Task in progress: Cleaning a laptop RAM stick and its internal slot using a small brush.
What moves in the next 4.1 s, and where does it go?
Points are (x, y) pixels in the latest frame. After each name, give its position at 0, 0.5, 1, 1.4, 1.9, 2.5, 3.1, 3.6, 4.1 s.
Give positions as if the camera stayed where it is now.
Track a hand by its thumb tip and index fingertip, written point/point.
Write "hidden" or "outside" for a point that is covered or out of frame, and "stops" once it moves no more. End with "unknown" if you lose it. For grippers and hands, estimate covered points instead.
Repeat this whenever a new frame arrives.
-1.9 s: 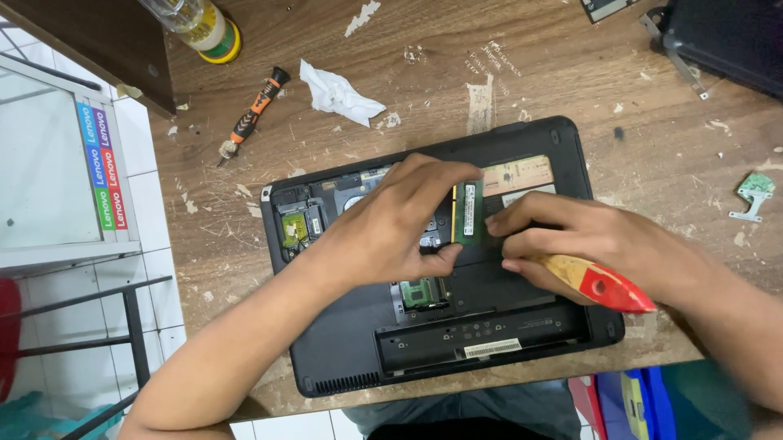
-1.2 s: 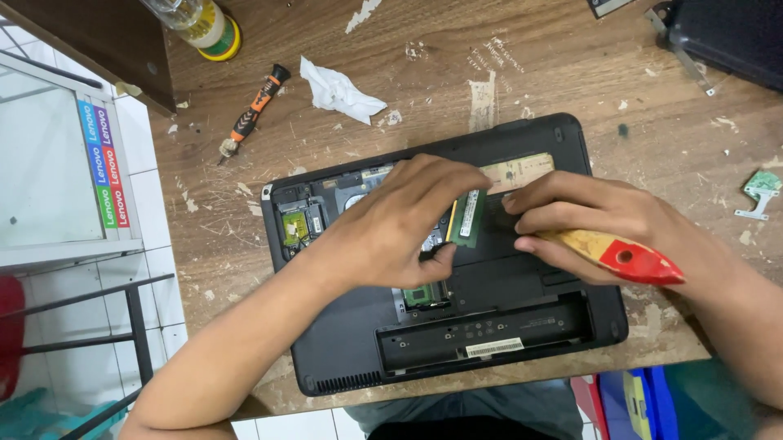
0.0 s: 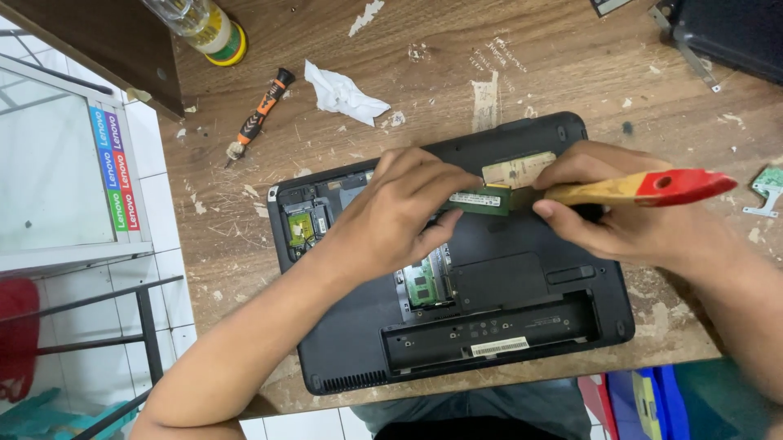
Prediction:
green laptop RAM stick: (476, 199) (483, 198) (481, 198) (484, 194) (484, 204) (489, 214) stops
small brush with red-tipped wooden handle: (618, 191) (598, 206) (589, 213) (611, 200) (625, 186) (603, 198) (602, 185) (613, 176) (595, 184)
left hand: (464, 212)/(477, 184) (464, 213)/(477, 196) (463, 212)/(476, 196) (462, 210)/(476, 201) (436, 201)/(481, 196) (471, 225)/(482, 210) (461, 206)/(472, 215) (460, 205)/(471, 202) (452, 198)/(468, 201)
right hand: (536, 215)/(539, 188) (527, 220)/(525, 197) (523, 236)/(522, 218) (529, 218)/(531, 200) (539, 211)/(539, 191) (533, 224)/(535, 214) (531, 215)/(535, 205) (534, 209)/(528, 199) (525, 203)/(531, 190)

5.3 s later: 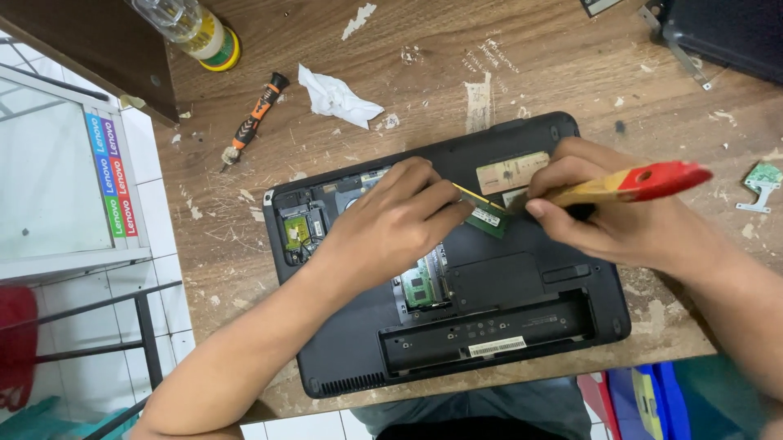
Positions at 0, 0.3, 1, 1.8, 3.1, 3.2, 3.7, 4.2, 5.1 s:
green laptop RAM stick: (480, 213) (480, 213) (479, 212) (479, 213) (479, 214) (479, 213) (480, 213) (481, 208) (472, 189)
small brush with red-tipped wooden handle: (606, 189) (600, 195) (585, 213) (579, 211) (572, 219) (593, 218) (596, 209) (586, 208) (586, 213)
left hand: (445, 207)/(459, 206) (448, 209)/(460, 205) (447, 207)/(462, 204) (445, 208)/(460, 205) (443, 206)/(460, 206) (443, 208)/(459, 206) (445, 208)/(461, 204) (443, 194)/(469, 196) (474, 239)/(471, 160)
right hand: (529, 215)/(533, 204) (529, 212)/(531, 208) (523, 219)/(522, 209) (511, 213)/(510, 201) (516, 213)/(515, 202) (518, 218)/(520, 218) (524, 211)/(523, 215) (518, 210)/(515, 211) (508, 229)/(499, 215)

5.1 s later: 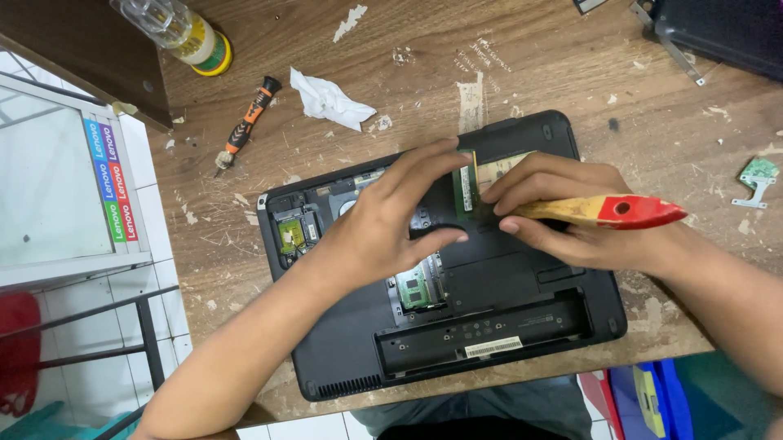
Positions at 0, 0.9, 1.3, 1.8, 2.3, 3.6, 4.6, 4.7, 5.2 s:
green laptop RAM stick: (466, 188) (454, 204) (453, 206) (453, 205) (453, 206) (452, 206) (453, 205) (453, 206) (456, 211)
small brush with red-tipped wooden handle: (580, 211) (593, 198) (568, 208) (562, 220) (563, 233) (571, 214) (568, 206) (562, 212) (569, 195)
left hand: (469, 239)/(464, 160) (468, 244)/(454, 173) (464, 247)/(458, 189) (464, 246)/(454, 196) (463, 246)/(456, 194) (464, 246)/(455, 192) (467, 245)/(448, 171) stops
right hand: (502, 228)/(493, 214) (514, 201)/(516, 178) (503, 229)/(494, 203) (500, 227)/(501, 208) (498, 248)/(496, 232) (498, 221)/(491, 205) (499, 208)/(488, 185) (495, 219)/(480, 195) (503, 198)/(494, 178)

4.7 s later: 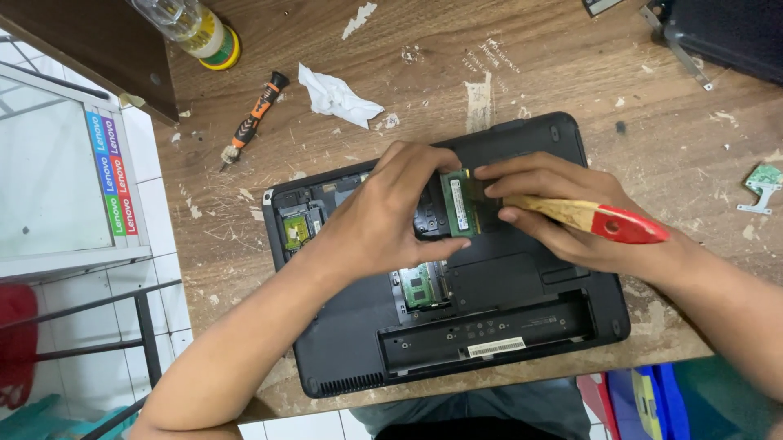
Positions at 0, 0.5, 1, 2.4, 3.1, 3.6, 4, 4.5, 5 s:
green laptop RAM stick: (460, 204) (463, 209) (463, 219) stops
small brush with red-tipped wooden handle: (570, 213) (578, 195) (585, 208) (594, 198) (581, 216) (578, 209) (590, 218) (576, 234) (595, 214)
left hand: (472, 244)/(457, 169) (470, 252)/(456, 169) (467, 263)/(458, 172) (472, 260)/(460, 180) (471, 261)/(460, 178) (470, 262)/(460, 181) (473, 261)/(461, 182) (472, 262)/(460, 182) (475, 261)/(467, 191)
right hand: (502, 219)/(487, 194) (511, 197)/(502, 177) (506, 217)/(501, 189) (513, 209)/(513, 189) (505, 216)/(502, 199) (512, 222)/(510, 215) (510, 220)/(506, 214) (512, 240)/(511, 235) (517, 232)/(517, 216)

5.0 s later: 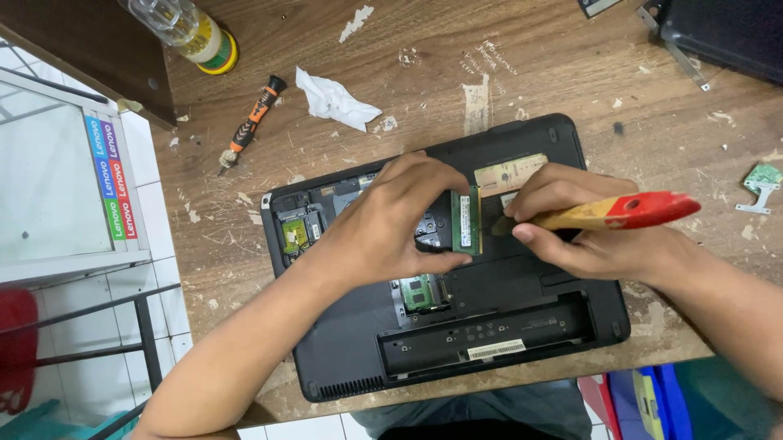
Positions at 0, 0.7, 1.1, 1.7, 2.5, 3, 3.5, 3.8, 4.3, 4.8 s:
small brush with red-tipped wooden handle: (593, 215) (592, 214) (586, 215) (578, 206) (598, 228) (575, 225) (582, 218) (579, 203) (573, 197) (571, 199)
left hand: (474, 263)/(465, 193) (473, 260)/(472, 215) (473, 260)/(467, 215) (473, 258)/(471, 211) (473, 262)/(466, 195) (469, 263)/(462, 197) stops
right hand: (516, 234)/(516, 218) (512, 237)/(511, 221) (510, 237)/(510, 220) (505, 235)/(502, 222) (505, 253)/(504, 227) (499, 238)/(498, 221) (500, 229)/(503, 207) (503, 210)/(503, 185) (502, 202)/(500, 183) (502, 197)/(499, 183)

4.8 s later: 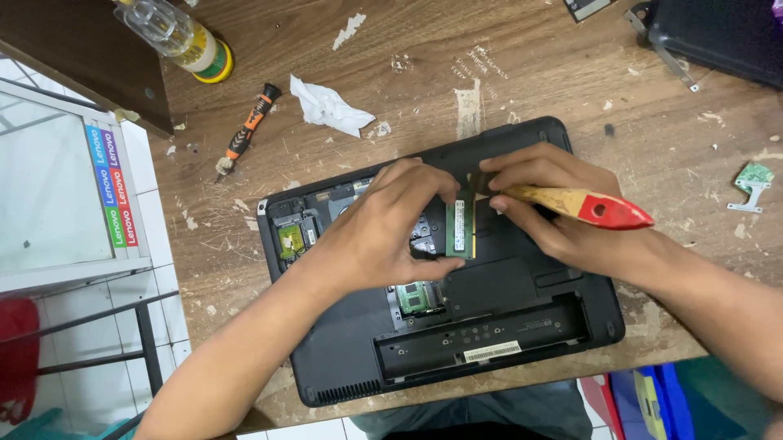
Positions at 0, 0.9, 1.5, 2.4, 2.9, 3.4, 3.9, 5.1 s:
small brush with red-tipped wooden handle: (562, 202) (558, 205) (572, 244) (569, 231) (572, 229) (576, 231) (571, 219) (569, 201)
left hand: (465, 266)/(452, 202) (465, 264)/(452, 202) (464, 263)/(453, 202) (466, 265)/(452, 203) (466, 262)/(452, 204) (465, 257)/(451, 197) (465, 256)/(449, 199) (460, 259)/(452, 183)
right hand: (494, 201)/(491, 187) (492, 198)/(490, 189) (501, 267)/(493, 249) (494, 237)/(492, 225) (496, 227)/(492, 218) (494, 235)/(492, 217) (494, 221)/(492, 204) (499, 203)/(496, 187)

